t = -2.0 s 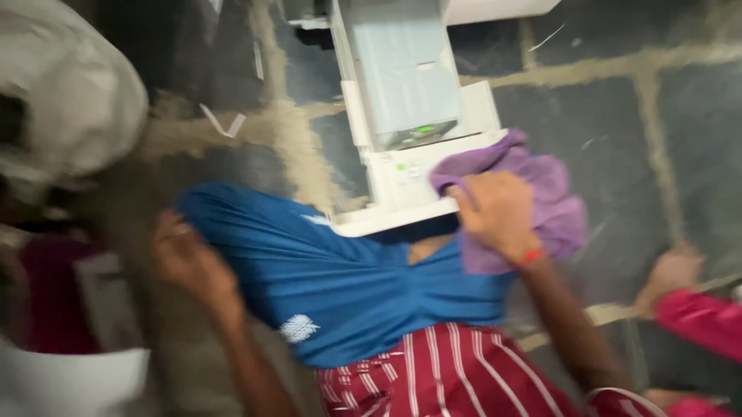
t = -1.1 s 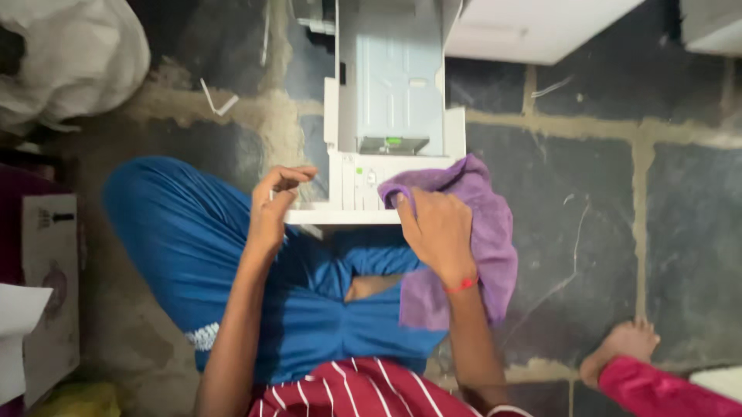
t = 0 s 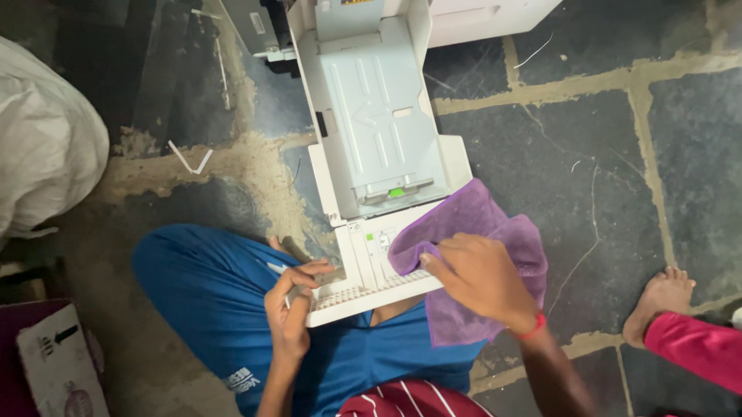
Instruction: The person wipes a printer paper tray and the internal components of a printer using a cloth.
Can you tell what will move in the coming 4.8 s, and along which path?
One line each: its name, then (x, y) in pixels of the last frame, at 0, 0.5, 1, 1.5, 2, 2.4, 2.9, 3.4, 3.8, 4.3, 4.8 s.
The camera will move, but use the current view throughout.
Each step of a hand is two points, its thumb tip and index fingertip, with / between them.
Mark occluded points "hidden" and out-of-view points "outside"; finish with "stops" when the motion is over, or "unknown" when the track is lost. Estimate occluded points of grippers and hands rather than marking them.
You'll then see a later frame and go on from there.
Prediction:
purple cloth: (475, 243) (471, 293) (470, 301) (448, 289) (484, 331) (547, 329) (527, 351) (480, 368) (452, 382) (480, 337) (468, 280)
white printer tray loaded with paper: (487, 20) (487, 20) (487, 20) (508, 5) (530, 110) (546, 146) (553, 159) (555, 164) (543, 169) (553, 167) (546, 174)
left hand: (306, 296)/(315, 289) (390, 376)/(378, 333) (420, 396)/(415, 378) (428, 397)/(421, 387) outside/(490, 416) outside outside (471, 333)/(477, 321) (458, 335)/(459, 325) (454, 285)/(467, 261) (490, 231)/(494, 224)
right hand: (433, 257)/(449, 263) (484, 367)/(469, 343) (498, 27)/(478, 25) (493, 21)/(456, 21) (521, 166)/(489, 160) (530, 215)/(505, 210) (529, 222)/(510, 215) (533, 225)/(522, 210) (533, 219)/(513, 205) (538, 224)/(517, 205) (524, 231)/(508, 214)

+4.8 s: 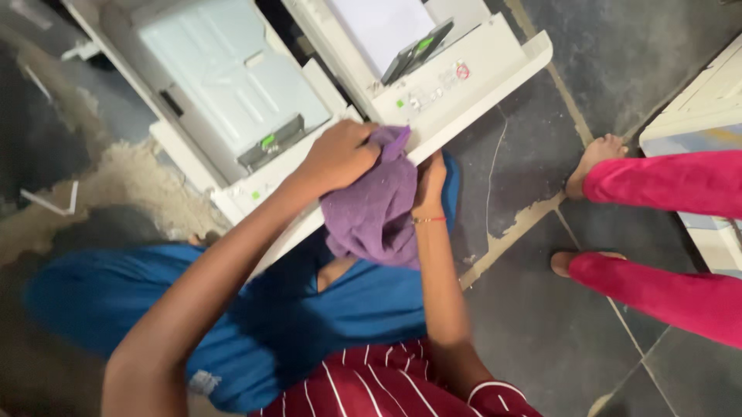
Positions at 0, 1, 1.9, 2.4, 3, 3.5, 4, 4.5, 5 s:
purple cloth: (373, 206) (369, 210) (363, 179) (374, 188) (361, 199) (360, 184) (354, 197) (360, 197) (362, 202)
white printer tray loaded with paper: (427, 72) (424, 68) (408, 59) (395, 59) (415, 21) (418, 40) (404, 48) (424, 41) (418, 41)
left hand: (375, 148)/(382, 141) (376, 153)/(379, 137) (353, 137)/(354, 128) (364, 138)/(369, 123) (366, 127)/(370, 111) (366, 121)/(370, 114) (362, 138)/(373, 125) (375, 141)/(375, 127) (380, 146)/(368, 145)
right hand: (434, 140)/(415, 129) (428, 139)/(406, 127) (390, 160)/(378, 146) (380, 167)/(368, 146) (364, 153)/(369, 139) (374, 116)/(392, 124) (370, 128)/(382, 119) (371, 132)/(380, 121) (374, 133)/(380, 122)

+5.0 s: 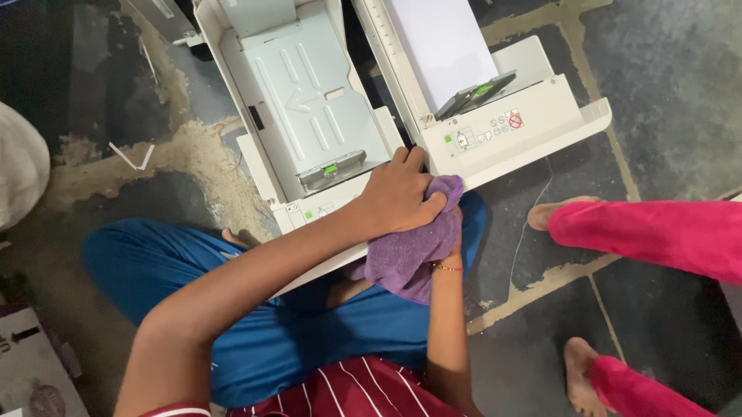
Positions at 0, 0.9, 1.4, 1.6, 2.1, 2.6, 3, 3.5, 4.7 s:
purple cloth: (412, 247) (417, 238) (377, 244) (379, 242) (380, 242) (371, 257) (386, 267) (388, 275) (460, 254)
gray sliding paper transport unit: hidden hidden hidden outside outside (291, 61) (317, 112) (333, 124) (333, 122)
left hand: (438, 199)/(425, 195) (404, 212)/(439, 180) unknown
right hand: (428, 185)/(434, 175) (475, 211)/(473, 186) (391, 225)/(407, 195) (389, 226)/(408, 195) (393, 223)/(412, 195) (382, 233)/(392, 214) (396, 244)/(401, 209) (405, 258)/(405, 234) (493, 230)/(486, 216)

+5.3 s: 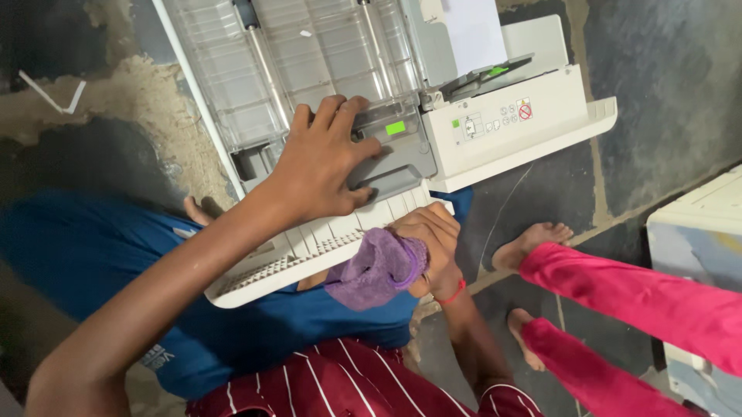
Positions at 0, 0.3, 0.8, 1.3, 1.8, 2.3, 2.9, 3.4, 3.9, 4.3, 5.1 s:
purple cloth: (377, 270) (395, 259) (445, 225) (438, 221) (447, 211) (446, 209) (512, 255) (580, 223) (584, 195) (491, 141) (481, 145)
clear hinged cover with green tab: (301, 56) (301, 56) (301, 56) (301, 56) (301, 56) (301, 56) (301, 56) (330, 34) (305, 21) outside outside
left hand: (364, 196)/(374, 152) (369, 192)/(378, 150) (382, 183)/(388, 146) (379, 185)/(387, 148) (381, 174)/(393, 137) (387, 175)/(400, 138) (389, 188)/(397, 144) (397, 147)/(407, 112) (406, 118)/(404, 81) (387, 96)/(378, 40) (410, 105)/(392, 44)
right hand: (390, 257)/(399, 233) (416, 233)/(427, 205) (482, 186)/(487, 166) (488, 183)/(492, 168) (488, 183)/(492, 170) (486, 186)/(496, 167) (585, 277)/(598, 257) (710, 270)/(717, 244) (667, 248)/(680, 236) (379, 153)/(384, 131) (394, 197)/(380, 174)

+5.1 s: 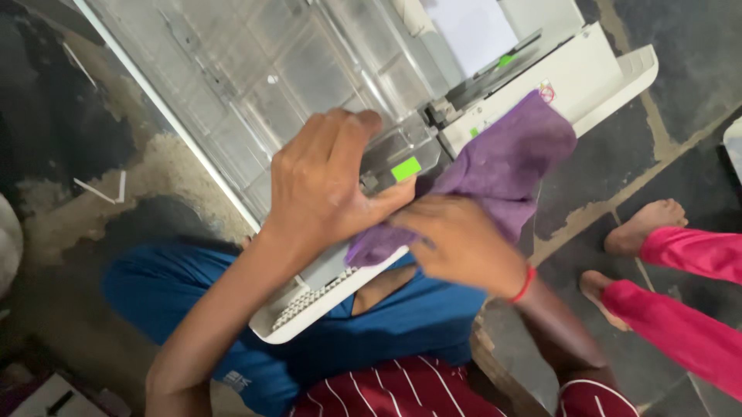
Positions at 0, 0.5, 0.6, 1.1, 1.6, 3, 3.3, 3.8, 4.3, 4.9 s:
purple cloth: (496, 168) (505, 165) (520, 154) (529, 148) (530, 166) (444, 138) (476, 126) (386, 194) (400, 165) (358, 95)
clear hinged cover with green tab: (276, 83) (276, 76) (277, 75) (281, 61) (272, 65) (242, 62) (246, 47) (237, 24) (259, 28) (248, 38)
left hand: (408, 166)/(374, 122) (416, 164)/(381, 123) (415, 168)/(377, 134) (415, 180)/(373, 161) (414, 190)/(390, 146) (364, 173)/(318, 148) (374, 174)/(317, 169) (370, 183)/(318, 164) (387, 179)/(339, 169) (379, 202)/(328, 198)
right hand: (417, 240)/(398, 219) (420, 245)/(418, 215) (443, 225)/(438, 200) (422, 192)/(427, 177) (413, 196)/(422, 185) outside (358, 179)/(333, 149) (253, 3)/outside outside outside

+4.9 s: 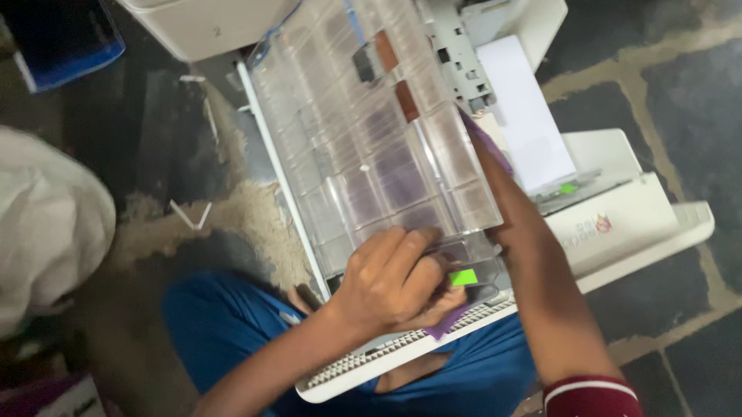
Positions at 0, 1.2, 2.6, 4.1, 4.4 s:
purple cloth: (423, 191) (647, 319) (497, 240) (476, 271) (480, 262)
clear hinged cover with green tab: (371, 151) (379, 156) (333, 173) stops
left hand: (461, 279)/(420, 271) (473, 267)/(464, 232) (290, 258)/(234, 214) (293, 250)/(229, 208) (293, 254)/(230, 209)
right hand: (406, 108)/(406, 97) (735, 279)/outside (373, 208)/(364, 182) (444, 259)/(434, 257) (383, 228)/(389, 200)

